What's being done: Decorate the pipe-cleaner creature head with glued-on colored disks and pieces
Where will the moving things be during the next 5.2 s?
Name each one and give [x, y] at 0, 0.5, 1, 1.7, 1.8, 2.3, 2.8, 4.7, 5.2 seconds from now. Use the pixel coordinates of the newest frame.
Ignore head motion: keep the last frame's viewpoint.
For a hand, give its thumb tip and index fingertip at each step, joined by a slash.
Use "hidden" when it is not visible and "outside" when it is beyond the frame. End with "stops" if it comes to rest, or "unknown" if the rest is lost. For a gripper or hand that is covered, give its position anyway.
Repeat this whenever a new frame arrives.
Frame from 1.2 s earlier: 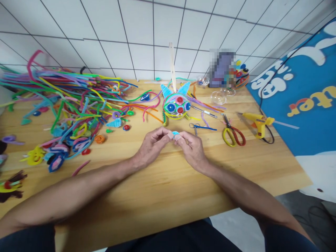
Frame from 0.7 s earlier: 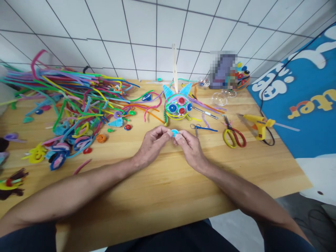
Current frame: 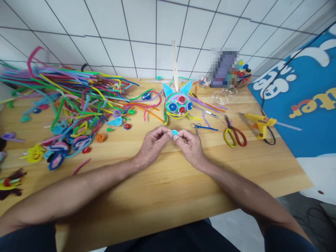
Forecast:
light blue pipe-cleaner disk: [175, 133] [175, 132] [175, 133] [175, 132] [174, 133] [176, 133] [171, 131] [184, 166] [187, 155]
left hand: [173, 133]/[172, 137] [174, 133]/[172, 137] [174, 133]/[172, 138] [174, 133]/[172, 136] [173, 131]/[170, 136] [175, 134]/[173, 138] [170, 130]/[169, 134] [176, 168]/[176, 174] [177, 155]/[186, 157]
right hand: [175, 136]/[176, 142] [175, 135]/[178, 142] [175, 136]/[177, 141] [174, 137]/[178, 144] [174, 137]/[178, 142] [176, 136]/[178, 141] [185, 139]/[190, 153] [156, 211]/[163, 205] [156, 212]/[164, 205]

